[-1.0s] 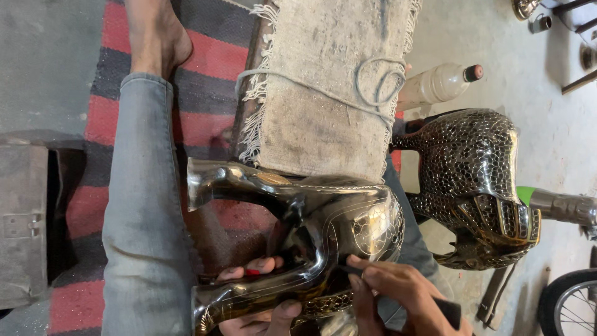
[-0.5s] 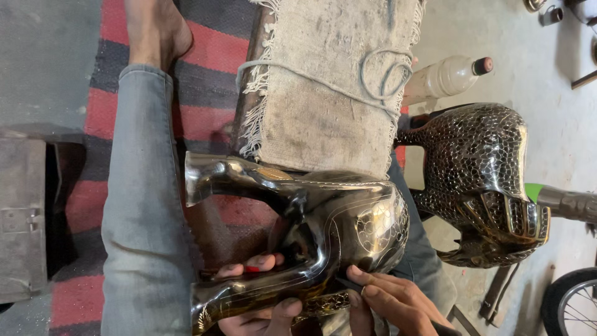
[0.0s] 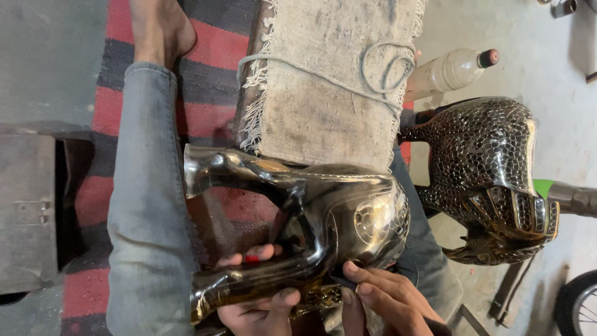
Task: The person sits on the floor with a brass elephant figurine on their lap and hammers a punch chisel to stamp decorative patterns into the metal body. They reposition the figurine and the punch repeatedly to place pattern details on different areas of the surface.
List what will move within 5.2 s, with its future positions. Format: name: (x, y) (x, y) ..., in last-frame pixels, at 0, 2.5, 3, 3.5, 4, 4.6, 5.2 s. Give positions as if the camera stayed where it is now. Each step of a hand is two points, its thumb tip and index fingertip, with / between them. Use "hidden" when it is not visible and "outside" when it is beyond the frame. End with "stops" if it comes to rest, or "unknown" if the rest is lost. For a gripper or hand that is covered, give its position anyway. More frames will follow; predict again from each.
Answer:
brass elephant figurine, partly engraved: (331, 233) (324, 176) stops
steel punch chisel: (252, 259) (275, 208) (382, 247) (401, 282) (348, 240) (311, 240) (387, 259)
wooden mallet stick: hidden hidden (474, 291) (469, 279) (475, 145) (388, 139) (499, 251)
dark metal divider compass: (392, 303) outside stops
left hand: outside (281, 231)/(279, 177) (328, 237)/(401, 233) (352, 237)/(415, 257) (328, 241)/(339, 222) (309, 240)/(308, 232) (316, 239)/(384, 241)
right hand: (350, 292)/(370, 280) (394, 36)/(368, 12) (426, 294)/(434, 287) (433, 251)/(440, 258) (463, 217)/(478, 214) (472, 201)/(484, 191) (440, 240)/(454, 236)

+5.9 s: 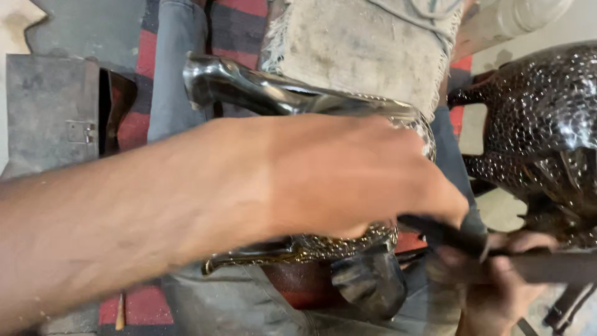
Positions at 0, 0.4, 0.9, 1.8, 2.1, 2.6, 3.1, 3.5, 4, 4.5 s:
steel punch chisel: (443, 233) (451, 265) (444, 223) (370, 154) (349, 162) (328, 151) (342, 157) (411, 182) (427, 232) (424, 248)
wooden mallet stick: (527, 269) (537, 306) (536, 240) (476, 103) (427, 120) (415, 49) (395, 98) (504, 131) (539, 267) (492, 271)
left hand: (380, 198)/(457, 222) (405, 214)/(443, 237) (374, 181)/(453, 197) (350, 181)/(357, 145) (349, 182)/(351, 147) (342, 173)/(330, 136) (344, 176)/(337, 143) (370, 192)/(412, 165) (384, 188)/(425, 210) (371, 219)/(393, 225)
right hand: (490, 255)/(510, 244) (466, 249)/(479, 257) (489, 223)/(498, 232) (524, 165)/(535, 153) (533, 162)/(541, 146) (517, 150)/(529, 143) (503, 153)/(515, 139) (491, 196)/(514, 176) (458, 237)/(478, 241) (423, 227)/(436, 234)

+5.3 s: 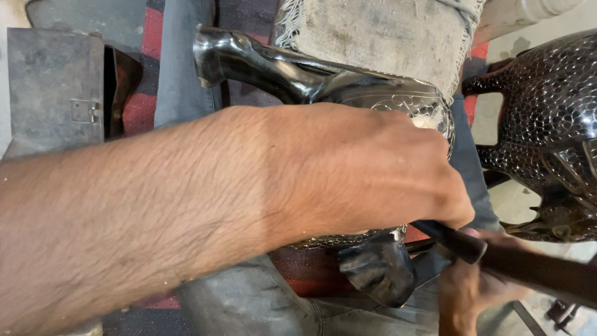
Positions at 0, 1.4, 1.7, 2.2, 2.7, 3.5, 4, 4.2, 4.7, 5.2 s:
steel punch chisel: (450, 240) hidden hidden (341, 143) (372, 170) (419, 210) (414, 233) (489, 232) (337, 148) (308, 168)
wooden mallet stick: (541, 273) (403, 127) (329, 103) (473, 81) (395, 116) (555, 252) (525, 290) (565, 230) outside (364, 134)
left hand: (406, 198)/(416, 205) (340, 168)/(345, 146) (330, 161)/(316, 153) (344, 159)/(340, 128) (350, 166)/(351, 143) (369, 169)/(415, 184) (364, 200)/(384, 209) (409, 196)/(445, 196) (339, 153)/(338, 121) (329, 158)/(332, 146)
right hand: (467, 231)/(485, 238) (528, 167)/(547, 135) (517, 159)/(526, 125) (499, 184)/(505, 154) (522, 168)/(533, 134) (460, 206)/(482, 211) (468, 211)/(494, 221) (457, 199)/(475, 194) (492, 177)/(499, 181) (505, 168)/(511, 132)

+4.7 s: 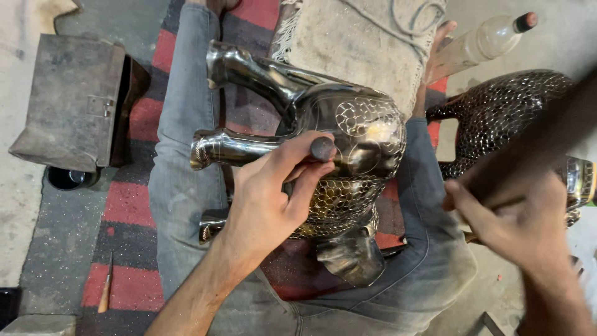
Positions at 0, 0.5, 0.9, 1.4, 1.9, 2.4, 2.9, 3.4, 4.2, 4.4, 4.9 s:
brass elephant figurine, partly engraved: (345, 168) (345, 168) (345, 168) (345, 168) (345, 168) (345, 168) (345, 168) (345, 168) (338, 165) (350, 166) (345, 196)
steel punch chisel: (319, 151) (294, 172) (278, 184) (282, 183) hidden hidden hidden (371, 201) (270, 132) (268, 151) (275, 228)
wooden mallet stick: (532, 140) (343, 145) (317, 153) (302, 143) (271, 121) (330, 140) (396, 160) (498, 248) (403, 146) (413, 120) (403, 77)
left hand: (320, 156)/(320, 128) (312, 166)/(315, 154) (300, 162)/(288, 153) (305, 161)/(291, 150) (312, 165)/(292, 155) (317, 164)/(317, 149) (337, 175)/(361, 162) (318, 177)/(378, 189) (279, 133)/(253, 126) (298, 172)/(253, 159) (303, 236)/(250, 207)
right hand: (453, 191)/(459, 193) (458, 175)/(459, 144) (444, 161)/(433, 121) (423, 175)/(425, 118) (393, 162)/(410, 104) (447, 172)/(455, 137) (447, 192)/(459, 170) (417, 200)/(421, 210) (371, 165)/(375, 165) (384, 132)/(384, 130) (371, 109)/(376, 96)

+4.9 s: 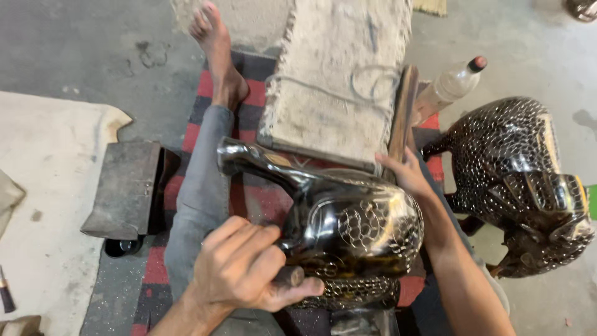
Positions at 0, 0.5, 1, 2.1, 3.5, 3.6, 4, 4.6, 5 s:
brass elephant figurine, partly engraved: (345, 238) (341, 229) (332, 239) stops
steel punch chisel: (287, 276) (282, 244) (346, 215) (445, 295) (366, 207) (372, 210) (324, 212) hidden hidden
wooden mallet stick: (401, 121) (411, 153) (467, 220) outside (445, 182) (548, 115) (367, 127) (545, 121) (468, 210)
left hand: (315, 282)/(262, 258) (312, 271)/(270, 235) (342, 235)/(350, 205) (400, 266)/(451, 295) (358, 234)/(371, 204) (349, 234)/(360, 202) (325, 232)/(320, 205) (301, 292)/(299, 267) (295, 292)/(294, 266)
right hand: (377, 154)/(381, 141) (387, 192)/(389, 169) (446, 255)/(465, 239) outside (502, 229)/(514, 200) (505, 232)/(502, 195) (446, 216)/(437, 189) (459, 221)/(476, 209) (425, 259)/(439, 256)

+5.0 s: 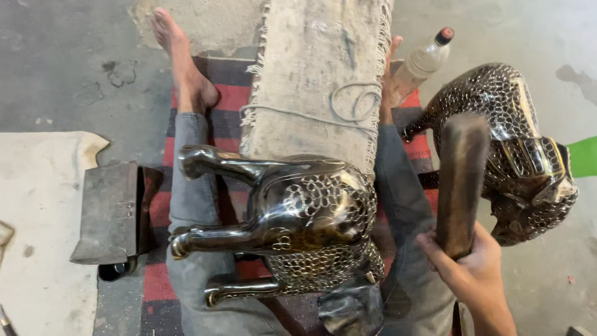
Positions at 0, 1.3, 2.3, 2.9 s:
steel punch chisel: hidden (407, 263) (315, 227) (394, 249)
wooden mallet stick: (460, 185) (488, 287) (376, 141) (476, 252)
left hand: (289, 292)/(286, 267) (346, 247)/(416, 248) (317, 230)/(310, 214) (325, 243)/(385, 240)
right hand: (423, 239)/(436, 234) (435, 258)/(447, 259) (467, 190)/(481, 183) (430, 242)/(441, 249)

